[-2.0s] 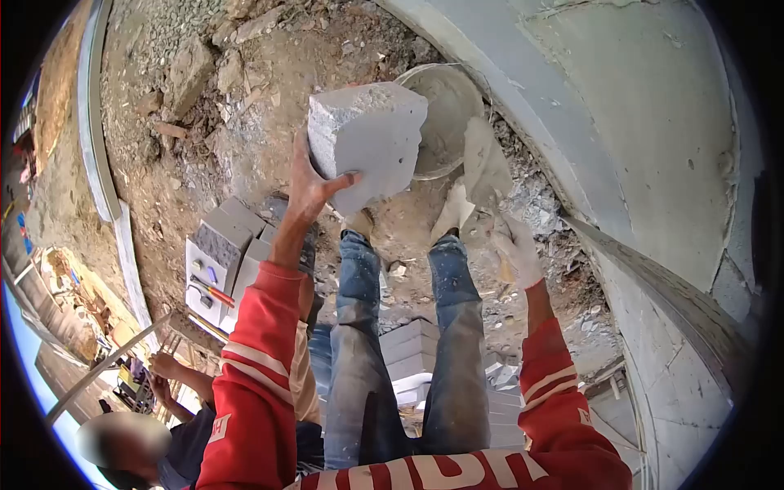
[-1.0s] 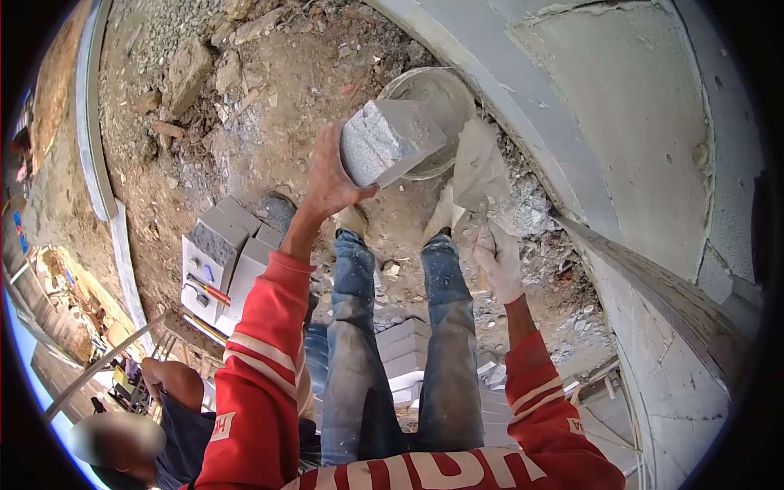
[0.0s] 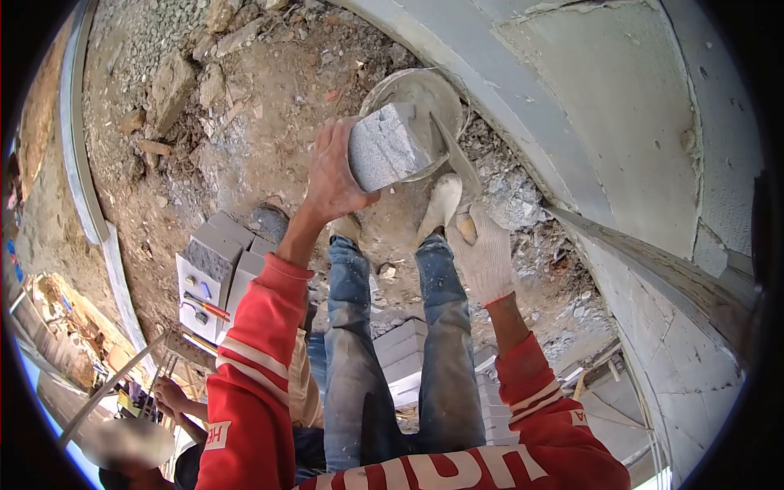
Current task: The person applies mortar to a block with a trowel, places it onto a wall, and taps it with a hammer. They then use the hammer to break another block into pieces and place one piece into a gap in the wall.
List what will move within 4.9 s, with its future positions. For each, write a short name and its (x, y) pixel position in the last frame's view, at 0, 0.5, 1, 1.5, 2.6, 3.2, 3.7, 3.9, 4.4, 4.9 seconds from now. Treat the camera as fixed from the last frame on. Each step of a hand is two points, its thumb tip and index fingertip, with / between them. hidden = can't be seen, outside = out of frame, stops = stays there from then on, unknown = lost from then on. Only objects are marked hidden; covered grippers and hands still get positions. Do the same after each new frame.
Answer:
light gray concrete block: (387, 147) (380, 159) (380, 160) (380, 158) (306, 156) (346, 154) (356, 182) (347, 189) (342, 196) (326, 198)
steel trowel with wooden handle: (461, 165) (475, 171) (478, 180) (436, 237) (415, 163) (462, 201) (405, 154) (437, 158) (407, 158) (415, 184)
left hand: (376, 188)/(357, 119) (364, 207)/(331, 137) (362, 205)/(331, 135) (358, 209)/(332, 144) (264, 186)/(276, 154) (282, 176)/(308, 148) (286, 190)/(316, 165) (277, 200)/(310, 167) (275, 193)/(310, 166) (259, 196)/(299, 171)
right hand: (453, 230)/(466, 222) (464, 237)/(472, 226) (468, 245)/(477, 235) (446, 282)/(459, 263) (427, 224)/(432, 221) (450, 232)/(466, 211) (425, 173)/(435, 140) (436, 178)/(449, 151) (462, 206)/(451, 222) (451, 217)/(459, 209)

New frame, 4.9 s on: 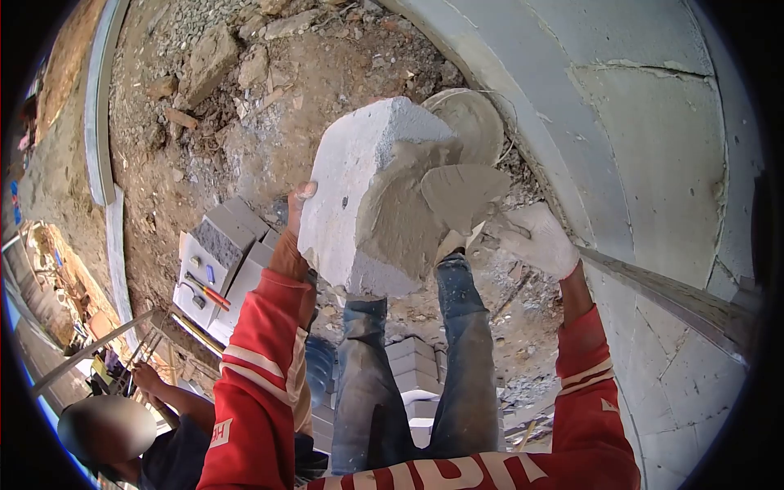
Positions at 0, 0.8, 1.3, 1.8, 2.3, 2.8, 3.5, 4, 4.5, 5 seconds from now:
light gray concrete block: (374, 198) (354, 153) (366, 166) (365, 167) (363, 176) (374, 198) (363, 197) (356, 228) (348, 217) (329, 183)
steel trowel with wooden handle: (468, 200) (462, 135) (443, 191) (433, 206) (423, 185) (392, 187) (437, 225) (421, 182) (366, 193) (462, 215)
left hand: (306, 183)/(347, 167) (287, 178)/(318, 158) (307, 190)/(339, 167) (323, 194)/(357, 173) (309, 199)/(343, 175) (323, 208)/(353, 186) (304, 212)/(337, 192) (295, 234)/(332, 209) (289, 222)/(322, 196) (280, 213)/(301, 193)
right hand: (500, 236)/(505, 230) (473, 203)/(485, 196) (455, 229)/(473, 200) (464, 242)/(476, 226) (481, 230)/(484, 217) (451, 215)/(448, 177) (500, 255)/(498, 221) (490, 219)/(491, 223) (447, 214)/(443, 219) (504, 253)/(507, 263)

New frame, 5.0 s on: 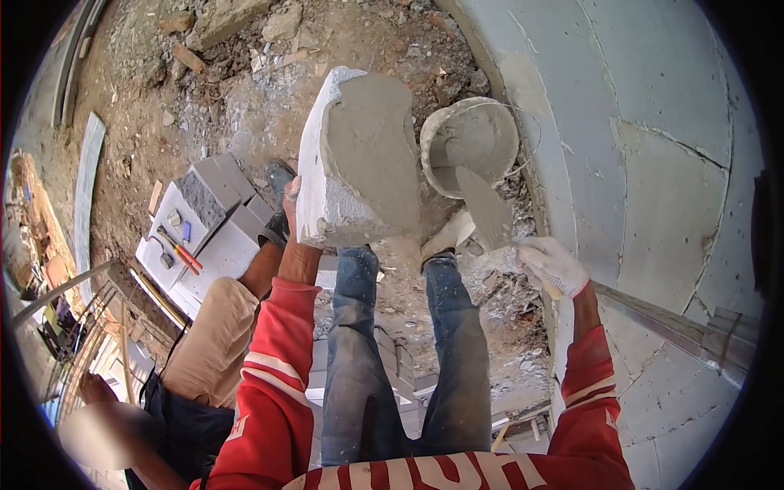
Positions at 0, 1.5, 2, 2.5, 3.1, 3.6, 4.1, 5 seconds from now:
steel trowel with wooden handle: (492, 218) (476, 193) stops

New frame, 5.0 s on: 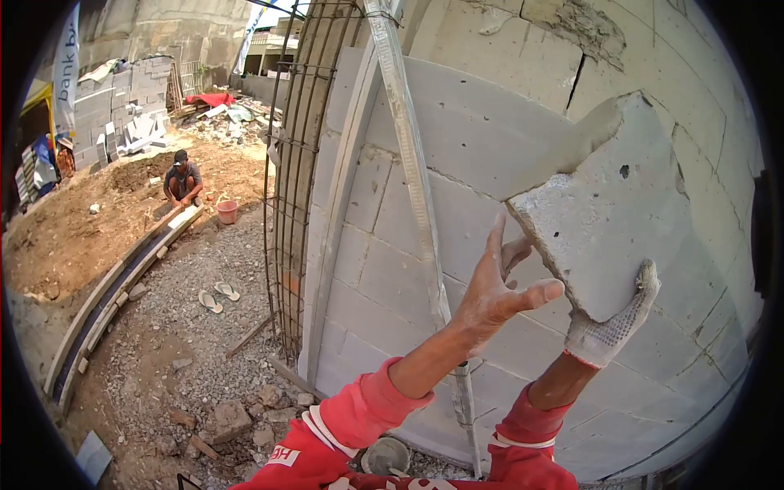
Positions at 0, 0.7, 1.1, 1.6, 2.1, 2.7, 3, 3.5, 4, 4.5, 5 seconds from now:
light gray concrete block: (603, 205) (539, 46) (554, 52) (552, 74) (559, 73) (542, 57) (532, 48) (502, 50) (450, 28) (443, 26) (425, 25)
left hand: (554, 293)/(511, 224) (344, 179)/(311, 123) (501, 18)/(476, 2) (530, 11)/(532, 18) (537, 17)/(544, 26) (516, 8)/(523, 21) (511, 4)/(519, 14) outside (331, 34)/(332, 32) (364, 26)/(378, 21) (370, 13)/(382, 11)
right hand: (649, 271)/(634, 252) (554, 1)/outside (575, 11)/(574, 14) (638, 39)/(632, 41) (611, 46)/(595, 55) (580, 29)/(570, 39) (572, 25)/(566, 30) (545, 21)/(540, 14) (481, 3)/(481, 6) (470, 25)/(484, 36) (451, 21)/(464, 30)

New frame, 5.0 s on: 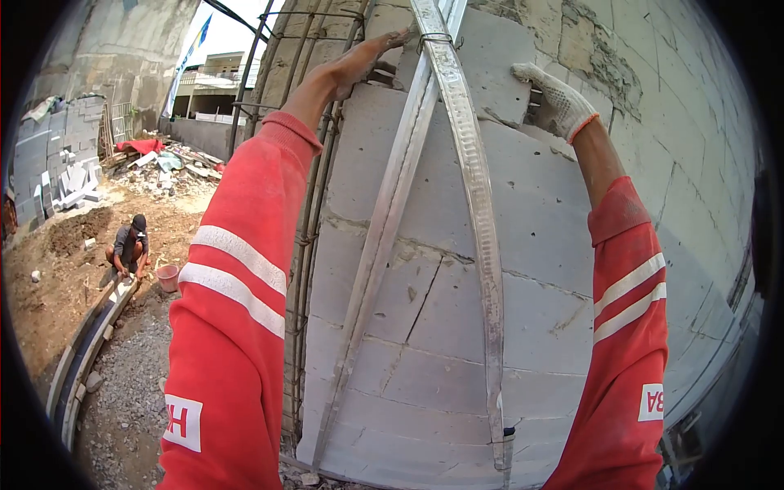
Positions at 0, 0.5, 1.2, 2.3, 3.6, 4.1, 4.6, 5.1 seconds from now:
light gray concrete block: (469, 64) (440, 58) (436, 55) (440, 56) (630, 147) (630, 442) outside outside
left hand: (397, 36)/(397, 36) (390, 36)/(394, 44) (377, 32)/(378, 35) (374, 26)/(371, 36) (377, 27)/(379, 42) (410, 307)/(409, 240) outside outside
right hand: (515, 66)/(512, 76) (491, 61)/(491, 72) (483, 61)/(482, 77) (485, 55)/(488, 73) (687, 140)/(676, 137) (648, 460)/(652, 453) outside outside

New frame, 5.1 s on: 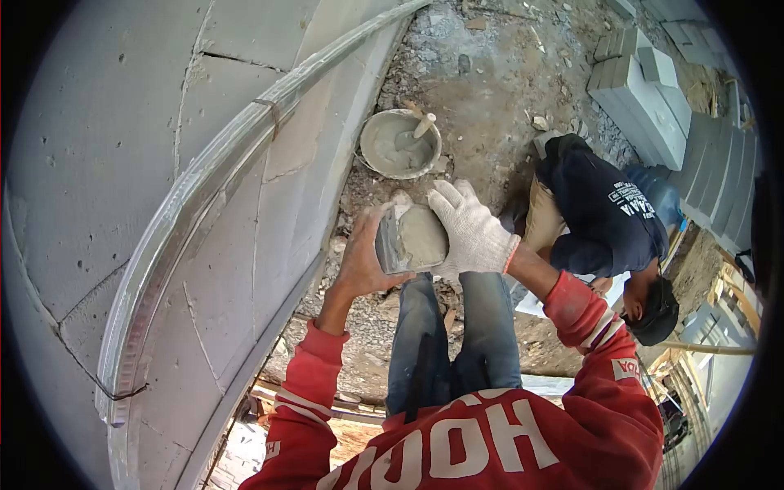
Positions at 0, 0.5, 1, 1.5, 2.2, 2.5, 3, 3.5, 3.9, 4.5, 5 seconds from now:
light gray concrete block: (412, 238) (383, 205) (387, 197) (380, 200) (394, 179) (388, 186) (381, 185) (388, 179) (380, 186) (382, 194) (388, 212)
steel trowel with wooden handle: (414, 135) (404, 138) (406, 141) (429, 162) (415, 196) (408, 172) (446, 180) (402, 195) (412, 169) (421, 168) (420, 208)
left hand: (410, 272)/(387, 206) (390, 228)/(357, 206) (397, 218)/(362, 204) (392, 221)/(350, 206) (402, 200)/(369, 181) (396, 203)/(365, 184) (390, 207)/(355, 187) (396, 202)/(365, 181) (391, 209)/(355, 189) (367, 200)/(352, 196) (355, 209)/(368, 202)
right hand: (431, 266)/(436, 193) (414, 136)/(415, 125) (425, 135)/(425, 128) (456, 179)/(450, 166) (447, 238)/(450, 215) (435, 208)/(439, 190) (457, 194)/(460, 204) (431, 232)/(433, 212) (434, 208)/(439, 190) (444, 209)/(452, 189) (452, 238)/(453, 216)

